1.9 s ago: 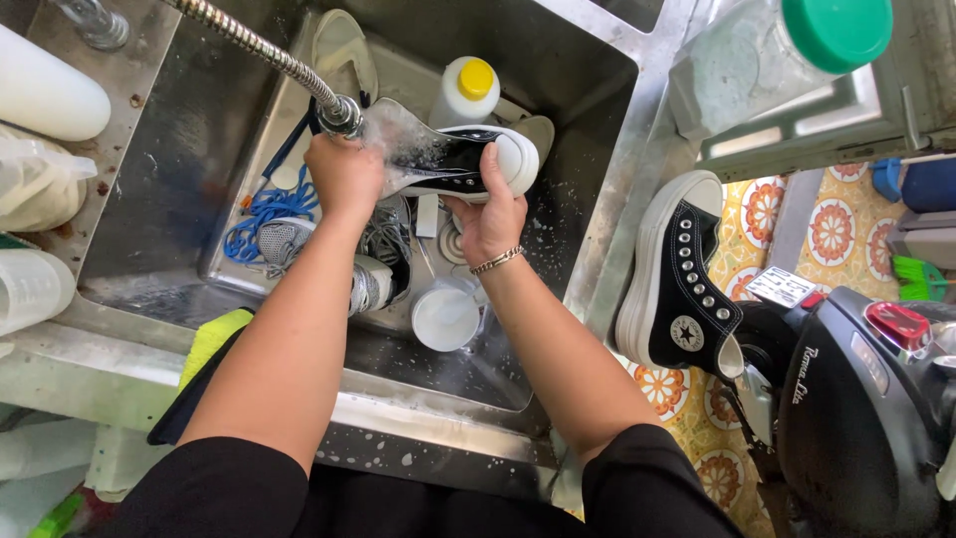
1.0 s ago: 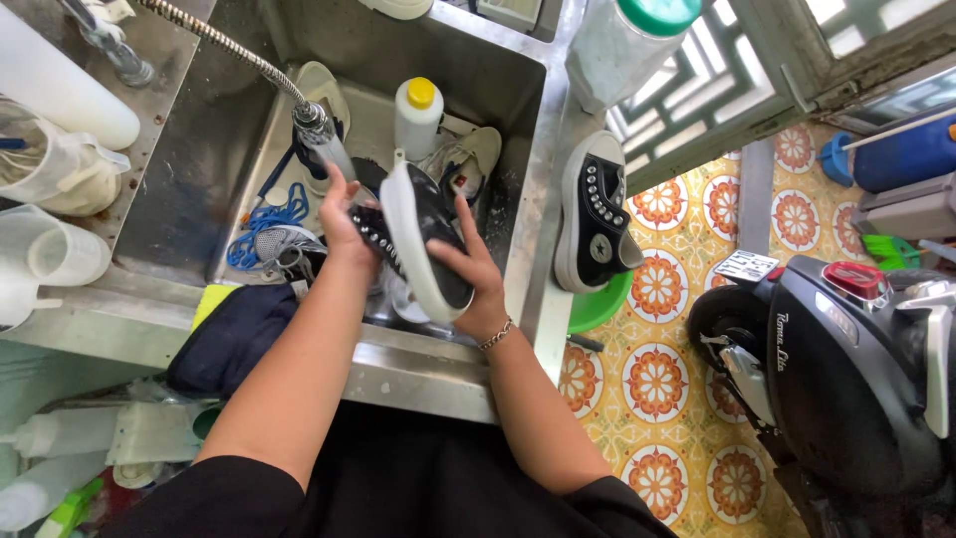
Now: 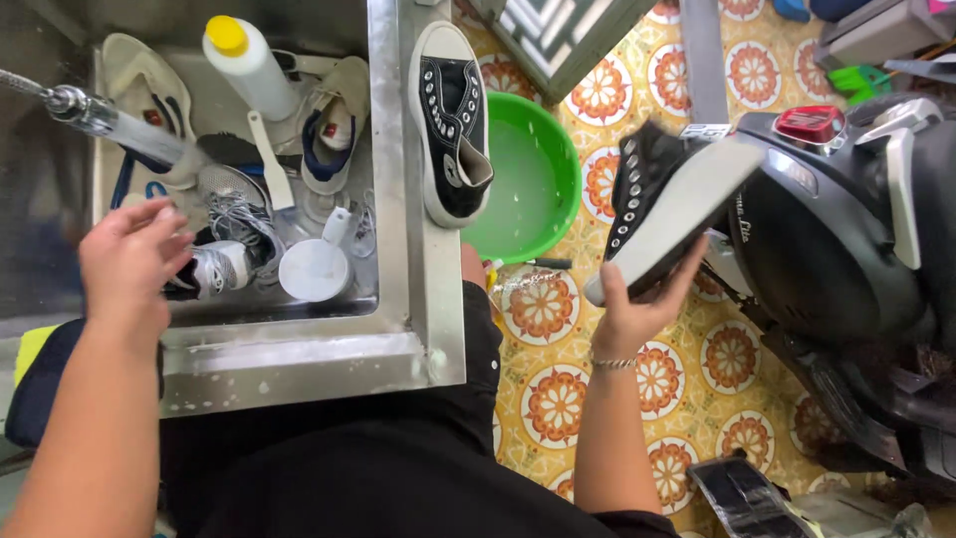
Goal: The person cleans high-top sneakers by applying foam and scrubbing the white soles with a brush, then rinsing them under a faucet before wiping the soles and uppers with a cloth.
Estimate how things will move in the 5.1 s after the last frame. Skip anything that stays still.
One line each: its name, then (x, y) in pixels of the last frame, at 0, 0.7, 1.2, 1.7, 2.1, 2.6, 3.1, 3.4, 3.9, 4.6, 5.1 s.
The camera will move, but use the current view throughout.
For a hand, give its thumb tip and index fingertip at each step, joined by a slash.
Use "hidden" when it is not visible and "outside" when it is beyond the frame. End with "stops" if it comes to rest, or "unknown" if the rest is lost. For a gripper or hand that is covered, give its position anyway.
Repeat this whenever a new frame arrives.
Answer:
black high-top sneaker with white sole: (451, 126) (451, 126) (410, 153) (372, 177) (12, 293) (5, 328) outside (5, 308) (54, 325) (222, 304) (216, 328)
white scrub brush with blue bristles: (270, 161) (270, 161) (270, 161) (270, 161) (270, 161) (251, 162) (213, 192) (250, 228) (308, 286) (300, 229) (303, 226)
left hand: (174, 212)/(175, 200) (68, 226)/(48, 207) unknown
right hand: (604, 268)/(700, 240) (544, 214)/(536, 180) (416, 197)/(432, 176) (424, 244)/(399, 224) (201, 363)/(127, 313) (267, 207)/(268, 203) (236, 208)/(238, 177) (329, 287)/(331, 283) (339, 290)/(341, 287) (248, 315)/(270, 228) (297, 283)/(298, 225)

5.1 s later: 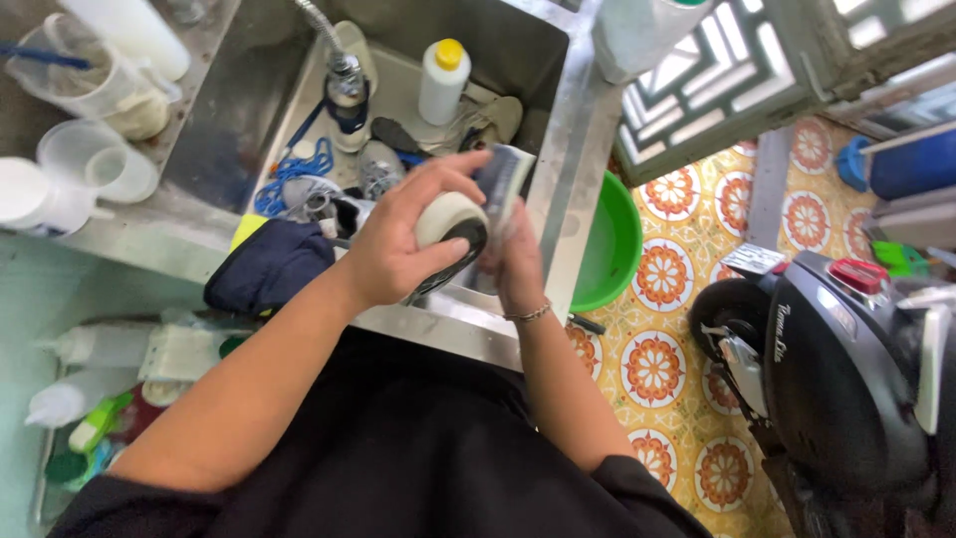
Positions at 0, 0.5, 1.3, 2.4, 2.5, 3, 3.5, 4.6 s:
black high-top sneaker with white sole: (445, 239) (445, 217) (454, 206) (448, 211) (445, 209) (439, 211) (433, 211) (426, 202)
white scrub brush with blue bristles: (505, 194) (496, 204) (468, 221) (466, 221) (463, 222) (447, 234) (442, 232) (456, 203)
left hand: (463, 249)/(477, 201) (441, 156)/(473, 167) (442, 165)/(469, 170) (427, 161)/(458, 170) (423, 161)/(455, 169) (414, 155)/(446, 168) (409, 150)/(438, 163) (392, 142)/(420, 149)
right hand: (488, 235)/(494, 193) (496, 238)/(511, 187) (488, 253)/(491, 195) (478, 252)/(480, 195) (469, 262)/(474, 208) (455, 263)/(463, 214) (451, 260)/(460, 209) (460, 242)/(469, 197)

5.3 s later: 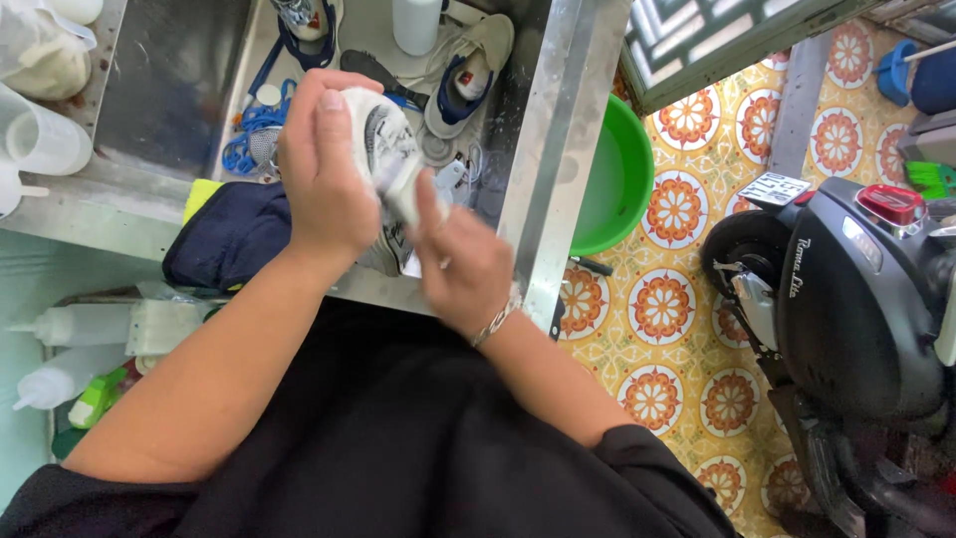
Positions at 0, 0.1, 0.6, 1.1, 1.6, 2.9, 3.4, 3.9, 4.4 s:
black high-top sneaker with white sole: (382, 164) (382, 170) (362, 179) (347, 172) (353, 182) (349, 220) (369, 234) (344, 248) (364, 259)
white scrub brush with blue bristles: (409, 194) (406, 234) (413, 183) (412, 192) (414, 184) (408, 185) (433, 209) (388, 242) (423, 218)
left hand: (324, 99)/(369, 101) (318, 94)/(365, 99) (292, 101)/(337, 108) (317, 114)/(328, 114) (325, 131)/(334, 124) (333, 192)/(328, 174) (358, 211)/(355, 186) (397, 259)/(338, 199) (398, 278)/(364, 210)
right hand: (422, 233)/(425, 178) (414, 256)/(415, 203) (418, 224)/(421, 172) (412, 223)/(416, 171) (420, 220)/(423, 168) (419, 235)/(421, 184) (439, 242)/(428, 178) (423, 284)/(406, 214) (432, 270)/(409, 203)

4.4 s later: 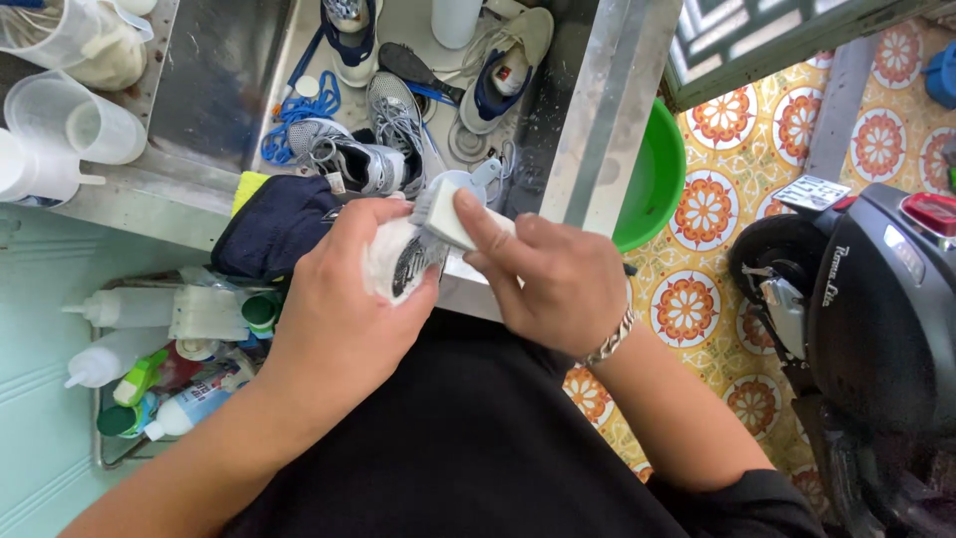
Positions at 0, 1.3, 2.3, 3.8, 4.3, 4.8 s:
black high-top sneaker with white sole: (399, 257) (346, 276) (338, 272) (346, 277) (347, 271) (351, 264)
white scrub brush with blue bristles: (460, 217) (397, 252) (395, 249) (431, 192) (407, 239) (418, 229)
left hand: (432, 276)/(401, 206) (355, 330)/(316, 266) (345, 327)/(309, 265) (335, 319)/(308, 268) (333, 317)/(308, 268) (348, 305)/(319, 261)
right hand: (466, 270)/(448, 201) (421, 282)/(401, 232) (432, 266)/(400, 229) (440, 224)/(419, 180) (433, 269)/(409, 228) (446, 252)/(420, 205)

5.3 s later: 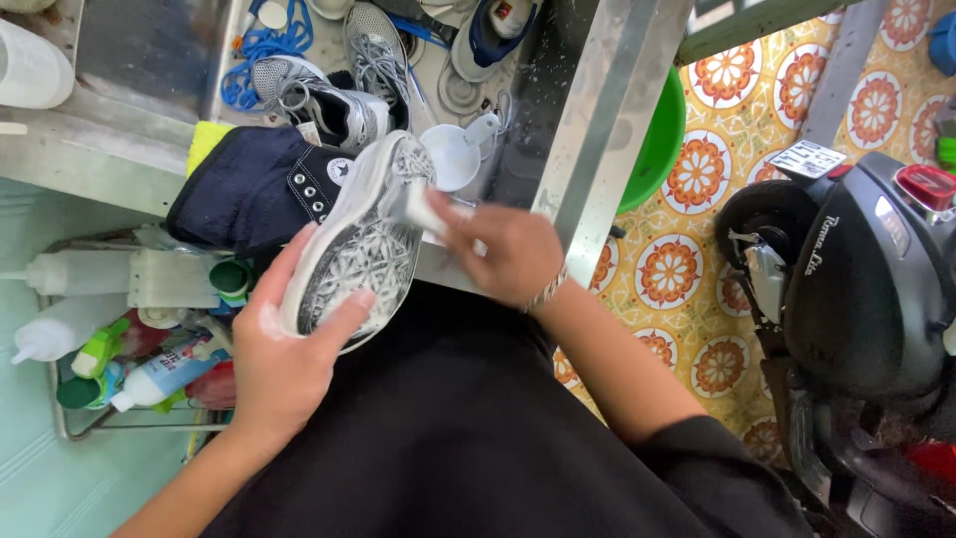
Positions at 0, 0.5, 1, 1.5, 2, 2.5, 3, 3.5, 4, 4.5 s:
black high-top sneaker with white sole: (356, 236) (359, 222) (350, 233) (352, 200) (345, 205) (362, 204) (343, 242) (343, 269) (346, 264) (348, 253)
white scrub brush with blue bristles: (427, 211) (385, 257) (435, 212) (399, 275) (373, 303) (446, 199) (403, 264) (442, 200) (451, 185) (389, 294)
left hand: (362, 293)/(318, 229) (370, 294)/(323, 224) (342, 269)/(324, 216) (333, 236)/(338, 209) (322, 225)/(333, 202) (334, 236)/(343, 210) (294, 272)/(326, 262) (291, 297)/(323, 288) (295, 292)/(313, 272) (310, 278)/(326, 257)
right hand: (437, 246)/(413, 198) (420, 278)/(396, 226) (439, 247)/(421, 198) (418, 290)/(395, 263) (413, 295)/(386, 270) (449, 237)/(427, 202) (439, 282)/(414, 245) (449, 236)/(435, 188) (459, 222)/(434, 184) (432, 284)/(398, 258)

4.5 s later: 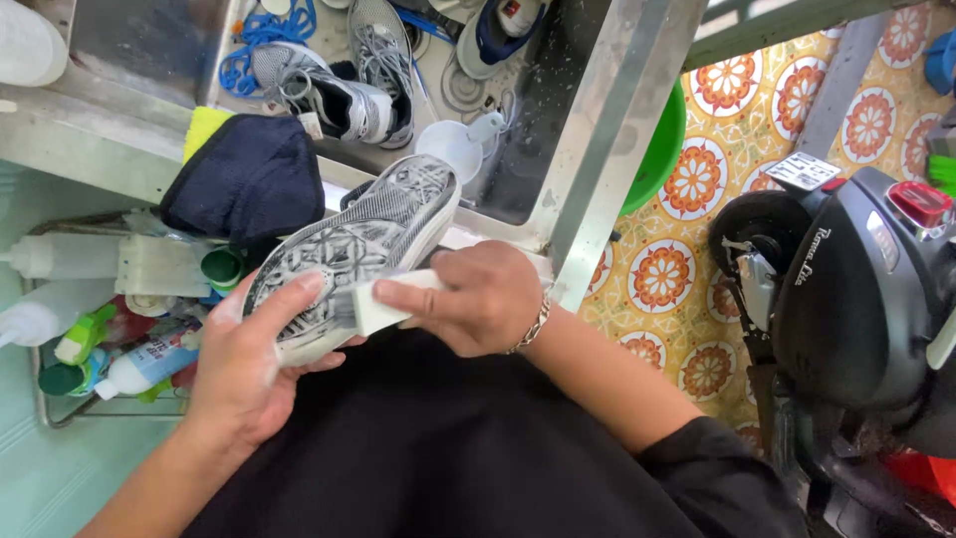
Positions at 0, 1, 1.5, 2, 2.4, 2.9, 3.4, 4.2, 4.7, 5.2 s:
black high-top sneaker with white sole: (351, 257) (368, 198) (471, 153) (466, 192) (486, 172) (486, 176) (497, 183) (444, 191) (416, 234) (401, 284)
white scrub brush with blue bristles: (391, 300) (523, 169) (593, 99) (538, 106) (558, 161) (519, 208) (587, 150) (491, 206) (489, 192) (419, 317)
left hand: (313, 283)/(328, 261) (360, 310)/(319, 226) (432, 272)/(410, 181) (499, 244)/(525, 155) (510, 204)/(514, 141) (536, 199)/(529, 146) (515, 216)/(519, 149) (501, 222)/(500, 152) (436, 265)/(432, 171) (391, 339)/(387, 199)
right hand: (434, 291)/(402, 265) (453, 168)/(453, 157) (548, 188)/(537, 128) (501, 196)/(518, 91) (549, 188)/(571, 116) (536, 227)/(542, 155) (561, 190)/(572, 119) (510, 230)/(524, 159) (478, 217)/(488, 145) (443, 332)/(440, 270)

